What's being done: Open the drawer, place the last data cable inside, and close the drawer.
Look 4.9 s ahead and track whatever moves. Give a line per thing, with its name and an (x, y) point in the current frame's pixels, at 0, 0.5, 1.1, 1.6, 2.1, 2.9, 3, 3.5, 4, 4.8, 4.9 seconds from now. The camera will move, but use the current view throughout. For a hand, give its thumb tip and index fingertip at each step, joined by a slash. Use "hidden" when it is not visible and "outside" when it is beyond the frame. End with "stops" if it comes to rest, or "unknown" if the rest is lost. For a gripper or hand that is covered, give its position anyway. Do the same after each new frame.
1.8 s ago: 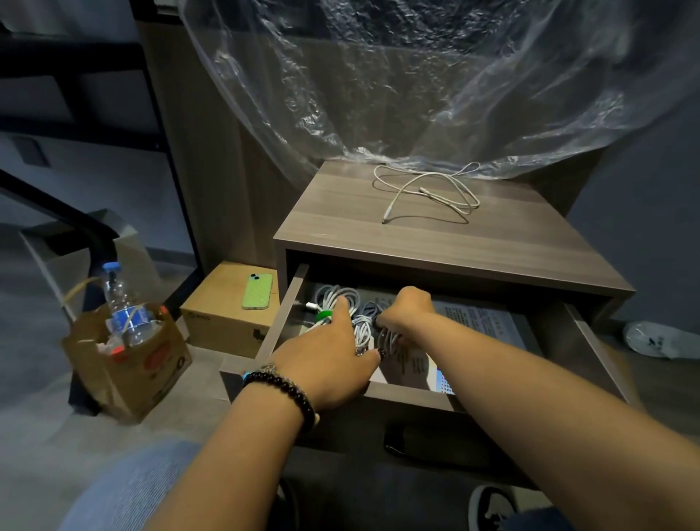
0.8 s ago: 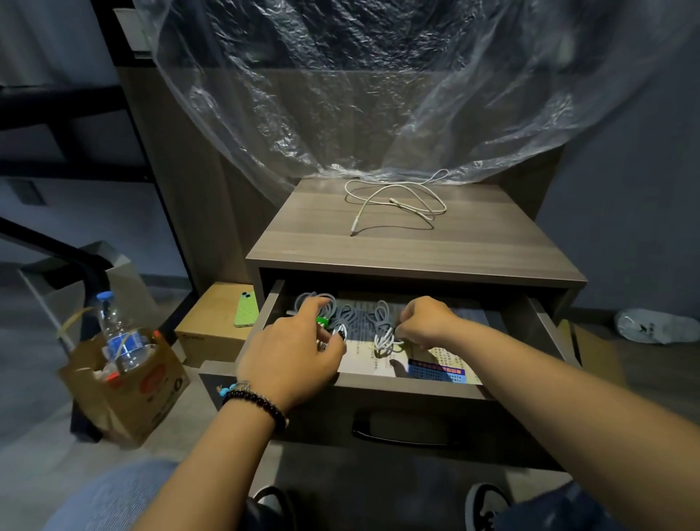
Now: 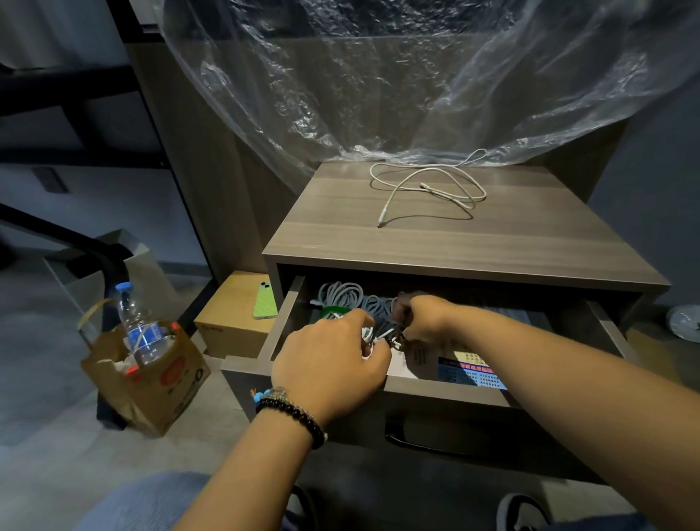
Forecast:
wooden drawer with black handle: (440, 425) (439, 380) (439, 320) (437, 309) stops
white data cable: (424, 186) (424, 186) (424, 186) (424, 186) (420, 185) (421, 181) (425, 182) (430, 195) (425, 199) (387, 202) (385, 204)
short white lanyard strap: (467, 160) (467, 160) (467, 160) (467, 160) (467, 160) (477, 181) (493, 189) (530, 230) (558, 222) stops
bundled grey-white cable: (392, 328) (411, 312) hidden hidden hidden hidden hidden hidden hidden hidden hidden
left hand: (385, 329)/(377, 308) (377, 297)/(364, 264) (403, 274)/(384, 247) (392, 203)/(370, 191) (385, 212)/(387, 213) (388, 204)/(389, 210) (384, 204)/(390, 201) (401, 245)/(419, 246) (445, 241)/(462, 235) (371, 226)/(370, 208) (377, 222)/(381, 211)
right hand: (409, 333)/(394, 324) (427, 318)/(415, 298) (446, 313)/(463, 260) (436, 285)/(451, 242) (482, 178)/(481, 156) (498, 179)/(501, 180) (512, 193)/(513, 194) (543, 236)/(542, 232) (464, 237)/(446, 211) (388, 266)/(374, 277) (387, 262)/(375, 278)

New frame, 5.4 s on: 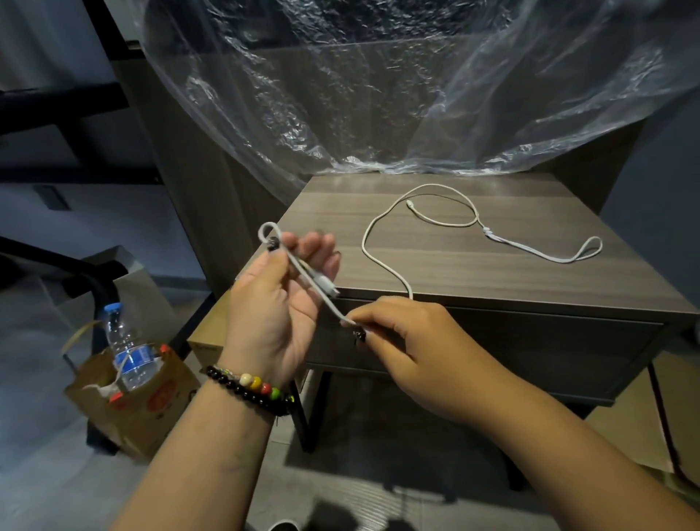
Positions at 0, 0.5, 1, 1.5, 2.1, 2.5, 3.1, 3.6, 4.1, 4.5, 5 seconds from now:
white data cable: (367, 252) (382, 255) (391, 251) (386, 235) (380, 251) (358, 258) (350, 276) (349, 293) (331, 313) (350, 328) (381, 327)
left hand: (285, 244)/(300, 235) (326, 287)/(339, 291) (361, 314)/(378, 325) (350, 269)/(362, 302) (402, 313)/(391, 353) (249, 221)/(269, 254) (301, 236)/(360, 240) (324, 240)/(351, 269) (249, 235)/(269, 249) (360, 275)/(364, 299) (395, 287)/(408, 319)
right hand: (361, 331)/(337, 319) (390, 298)/(378, 289) (385, 302)/(378, 291) (482, 259)/(483, 253) (425, 282)/(402, 225) (383, 275)/(376, 291) (372, 304)/(350, 296) (380, 334)/(356, 321) (400, 325)/(388, 338) (414, 313)/(413, 316) (426, 300)/(422, 298)

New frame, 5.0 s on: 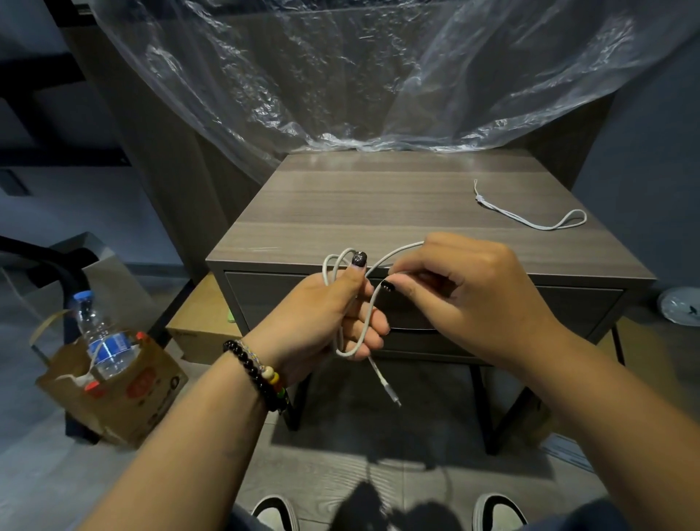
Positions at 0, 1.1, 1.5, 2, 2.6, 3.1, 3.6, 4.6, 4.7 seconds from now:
white data cable: (352, 301) (375, 298) (381, 301) (378, 280) (348, 257) (350, 274) (337, 262) (261, 276) (261, 276)
left hand: (365, 261)/(378, 292) (373, 241)/(399, 324) (377, 247)/(406, 336) (363, 231)/(371, 298) (322, 219)/(379, 276) (376, 258)/(369, 293) (356, 252)/(355, 287) (254, 203)/(275, 227) (253, 203)/(273, 227)
right hand: (393, 271)/(392, 271) (388, 282)/(383, 240) (389, 285)/(388, 282) (413, 263)/(402, 258) (419, 243)/(413, 244) (379, 282)/(374, 283) (372, 297)/(357, 284) (353, 325)/(334, 327) (361, 311)/(348, 314)

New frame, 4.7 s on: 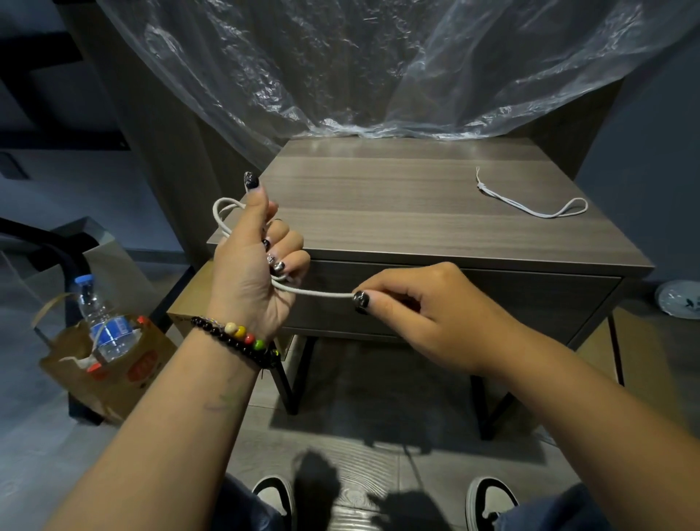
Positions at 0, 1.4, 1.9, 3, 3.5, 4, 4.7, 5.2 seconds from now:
white data cable: (262, 257) (359, 291) (363, 290) (365, 292) (342, 249) (351, 286) (330, 272) (316, 255)
left hand: (255, 185)/(275, 209) (382, 247)/(396, 286) (400, 265)/(394, 298) (395, 261)/(395, 317) (364, 227)/(363, 266) (374, 234)/(370, 291) (333, 224)/(353, 259) (305, 206)/(354, 223)
right hand: (362, 293)/(348, 297) (413, 255)/(411, 254) (411, 252)/(409, 252) (396, 266)/(385, 251) (433, 229)/(424, 231) (391, 262)/(385, 267) (372, 290)/(355, 285) (358, 306)/(341, 298)

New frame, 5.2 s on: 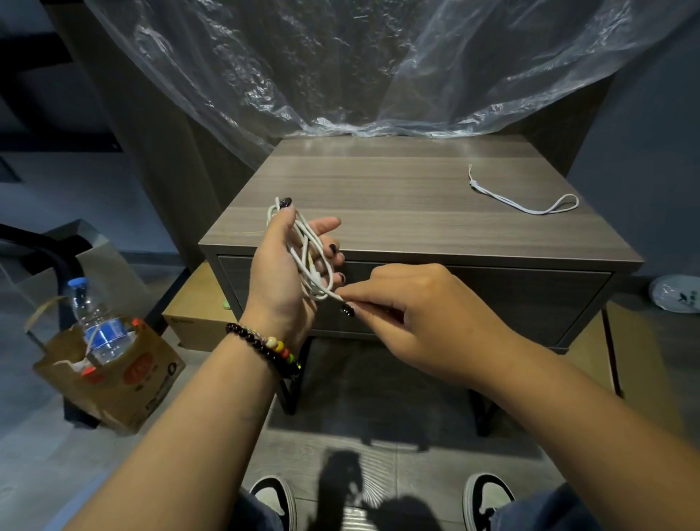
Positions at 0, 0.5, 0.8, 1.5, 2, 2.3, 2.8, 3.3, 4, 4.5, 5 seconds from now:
white data cable: (306, 254) (290, 247) (328, 266) (378, 265) (391, 283) (392, 290) (402, 273) (388, 242) (358, 240) (364, 242) (352, 234)
short white lanyard strap: (524, 209) (524, 209) (524, 209) (524, 209) (524, 209) (524, 209) (524, 209) (524, 209) (524, 209) (516, 200) (440, 220)
left hand: (295, 206)/(344, 221) (272, 196)/(311, 213) (322, 207)/(355, 240) (365, 232)/(422, 251) (397, 264)/(401, 276) (396, 252)/(404, 283) (390, 255)/(408, 286) (352, 217)/(377, 242) (324, 215)/(334, 244) (328, 215)/(337, 246) (314, 213)/(327, 238)
right hand: (348, 305)/(332, 297) (387, 261)/(377, 256) (378, 272)/(372, 261) (374, 294)/(376, 234) (380, 311)/(380, 261) (367, 324)/(382, 287) (383, 299)/(403, 264) (383, 261)/(415, 238) (428, 234)/(437, 184) (458, 216)/(476, 209) (449, 211)/(451, 218)

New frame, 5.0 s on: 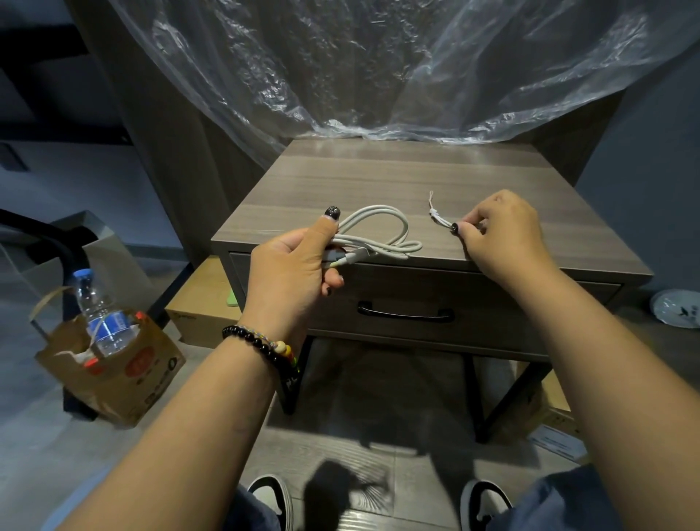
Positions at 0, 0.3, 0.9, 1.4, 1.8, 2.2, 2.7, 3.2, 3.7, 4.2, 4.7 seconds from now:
white data cable: (367, 237) (361, 234) (370, 250) (391, 269) (397, 281) (404, 283) (405, 287) (432, 268) (376, 215) (380, 206) (387, 212)
short white lanyard strap: (453, 226) (455, 193) (460, 236) (453, 271) (401, 265) (397, 286) (422, 285) (420, 278) (383, 233) (395, 217) (415, 206)
left hand: (331, 215)/(343, 239) (325, 212)/(339, 237) (340, 224)/(353, 236) (366, 233)/(374, 252) (375, 241)/(383, 276) (382, 240)/(394, 271) (406, 261)/(409, 278) (393, 253)/(409, 269) (345, 215)/(355, 226) (343, 209)/(357, 219) (362, 222)/(379, 229)
right hand: (461, 218)/(463, 224) (473, 188)/(463, 190) (447, 225)/(447, 205) (439, 249)/(427, 209) (389, 254)/(401, 221) (399, 257)/(404, 231) (399, 258)/(408, 229) (432, 257)/(410, 252) (385, 266)/(375, 264) (393, 238)/(381, 233) (418, 224)/(408, 216)

